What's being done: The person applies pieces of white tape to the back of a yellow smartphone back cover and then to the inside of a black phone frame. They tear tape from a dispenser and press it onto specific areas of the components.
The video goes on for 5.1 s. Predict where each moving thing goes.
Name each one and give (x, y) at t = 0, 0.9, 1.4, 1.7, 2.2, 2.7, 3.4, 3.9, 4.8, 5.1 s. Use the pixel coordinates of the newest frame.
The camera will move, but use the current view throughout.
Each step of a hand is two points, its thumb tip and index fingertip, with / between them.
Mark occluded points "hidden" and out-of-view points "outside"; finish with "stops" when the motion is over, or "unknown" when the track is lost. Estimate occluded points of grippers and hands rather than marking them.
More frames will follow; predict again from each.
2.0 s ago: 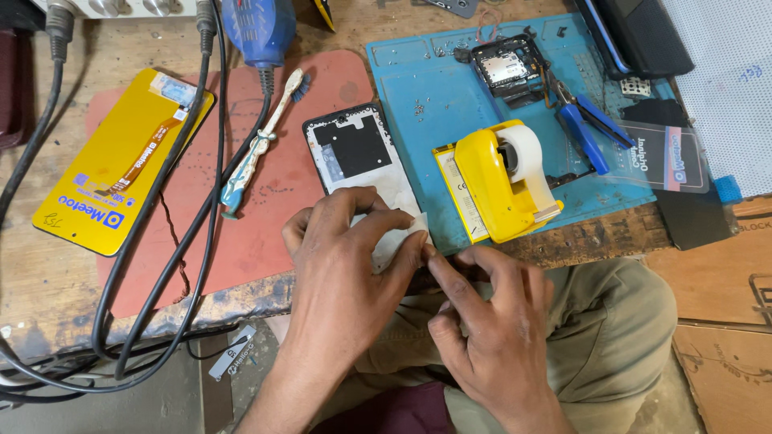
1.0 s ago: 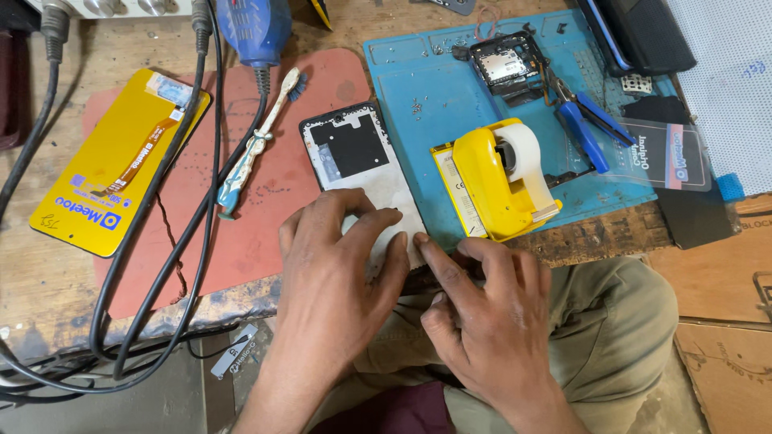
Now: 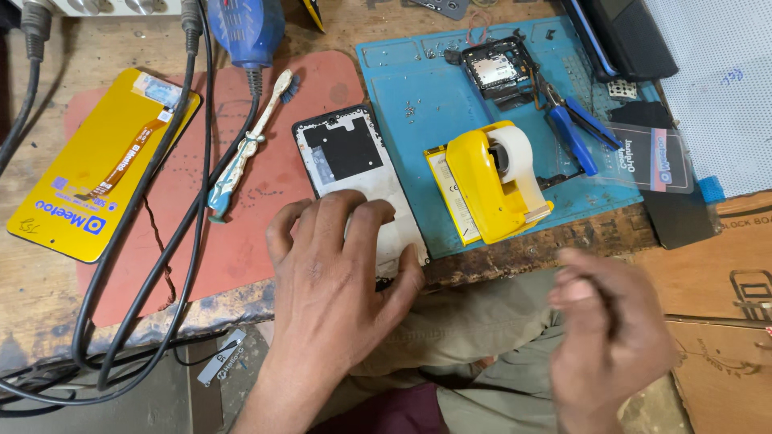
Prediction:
piece of white tape: hidden (535, 187) (528, 237) (523, 248) (513, 268) (458, 279) (441, 271) (416, 248) (405, 233) (402, 230)
left hand: (415, 252)/(389, 207) (503, 238)/(512, 124) (508, 237)/(504, 127) (534, 221)/(501, 123) (480, 251)/(456, 215) (444, 294)/(433, 269) (399, 285)/(421, 271) (371, 231)/(397, 235) (393, 236)/(385, 225) (390, 231)/(384, 221)
right hand: (567, 269)/(560, 246) (560, 187)/(556, 198) (547, 238)/(542, 239) (540, 240)/(531, 244) (523, 292)/(522, 277) (502, 347)/(469, 285) (526, 354)/(510, 288) (522, 354)/(509, 291) (506, 346)/(493, 288) (507, 346)/(494, 290)

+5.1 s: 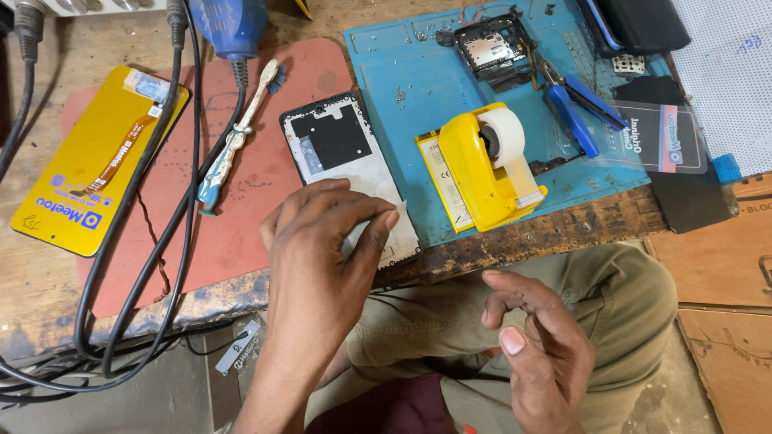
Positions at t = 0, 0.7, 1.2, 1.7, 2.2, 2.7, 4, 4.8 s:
piece of white tape: (399, 219) (400, 213) (406, 233) (414, 241) (413, 235) (410, 228) (400, 231) (396, 214)
left hand: (388, 220)/(382, 210) (390, 217)/(382, 206) (355, 216)/(391, 229) (371, 240)/(401, 242) (369, 228)/(403, 231) (357, 217)/(399, 224) (357, 212)/(355, 177) (384, 225)/(382, 200)
right hand: (509, 336)/(498, 279) (496, 327)/(494, 270) (456, 298)/(466, 249) (414, 280)/(451, 225) (431, 282)/(458, 222) (440, 285)/(452, 226) (416, 296)/(407, 241) (405, 280)/(407, 209)

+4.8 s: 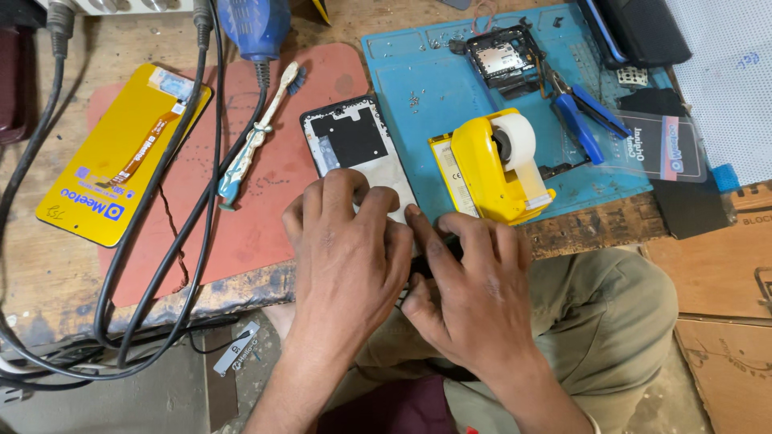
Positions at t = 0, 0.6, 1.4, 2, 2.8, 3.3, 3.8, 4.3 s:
piece of white tape: hidden hidden hidden (531, 180) (536, 230) (520, 262) (497, 308) (407, 153)
left hand: (393, 225)/(391, 201) (384, 259)/(390, 206) (470, 256)/(436, 142) (510, 231)/(527, 113) (522, 231)/(520, 116) (549, 209)/(526, 99) (482, 324)/(482, 286) (398, 155)/(397, 141)
right hand: (411, 281)/(415, 211) (429, 307)/(423, 239) (608, 199)/(582, 187) (550, 176)/(547, 184) (557, 238)/(552, 238) (530, 252)/(530, 246) (538, 366)/(505, 322) (498, 355)/(496, 264)

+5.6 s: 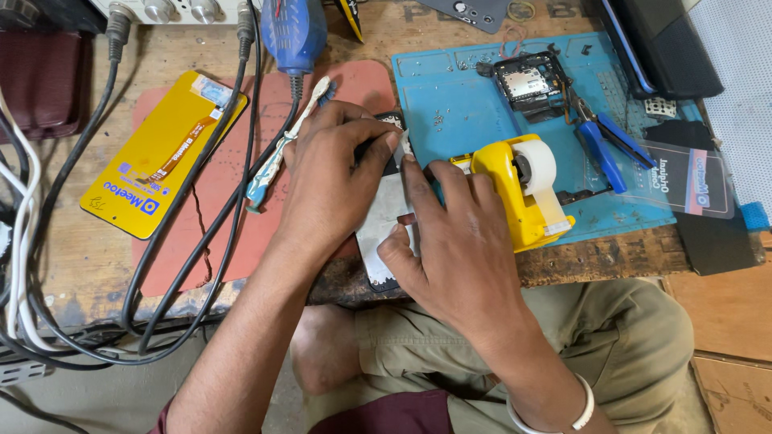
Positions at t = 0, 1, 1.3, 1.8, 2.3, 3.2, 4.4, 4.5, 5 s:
piece of white tape: hidden hidden hidden hidden (542, 199) (525, 253) (394, 173) (416, 184) (409, 157)
left hand: (394, 142)/(392, 134) (395, 124)/(358, 89) (392, 176)/(370, 123) (529, 253)/(540, 131) (520, 246)/(534, 133) (522, 245)/(518, 122) (371, 180)/(388, 172) (360, 178)/(395, 177) (346, 150)/(391, 155)
right hand: (389, 233)/(415, 162) (387, 233)/(412, 166) (394, 233)/(412, 161) (586, 198)/(564, 200) (559, 192)/(563, 205) (535, 255)/(534, 247) (524, 339)/(467, 293) (525, 340)/(470, 294) (501, 328)/(480, 280)

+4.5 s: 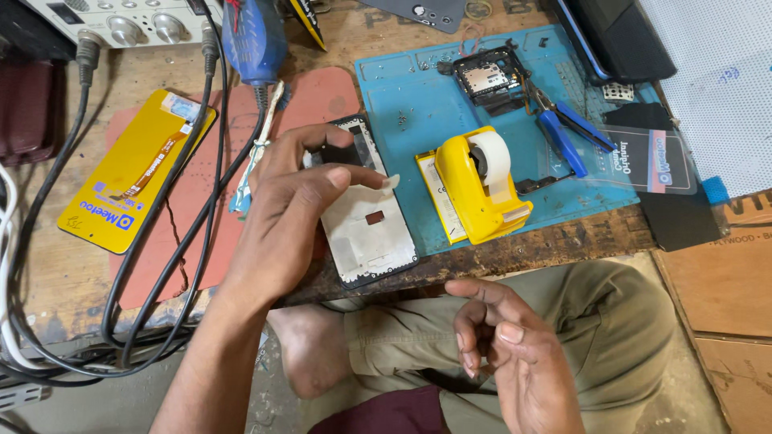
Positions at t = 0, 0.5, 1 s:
piece of white tape: (390, 183) (381, 157) (401, 229)
left hand: (333, 181)/(369, 178) (317, 154)/(364, 157) (311, 202)/(390, 216)
right hand: (509, 329)/(456, 289) (484, 319)/(463, 274) (421, 228)/(485, 135)

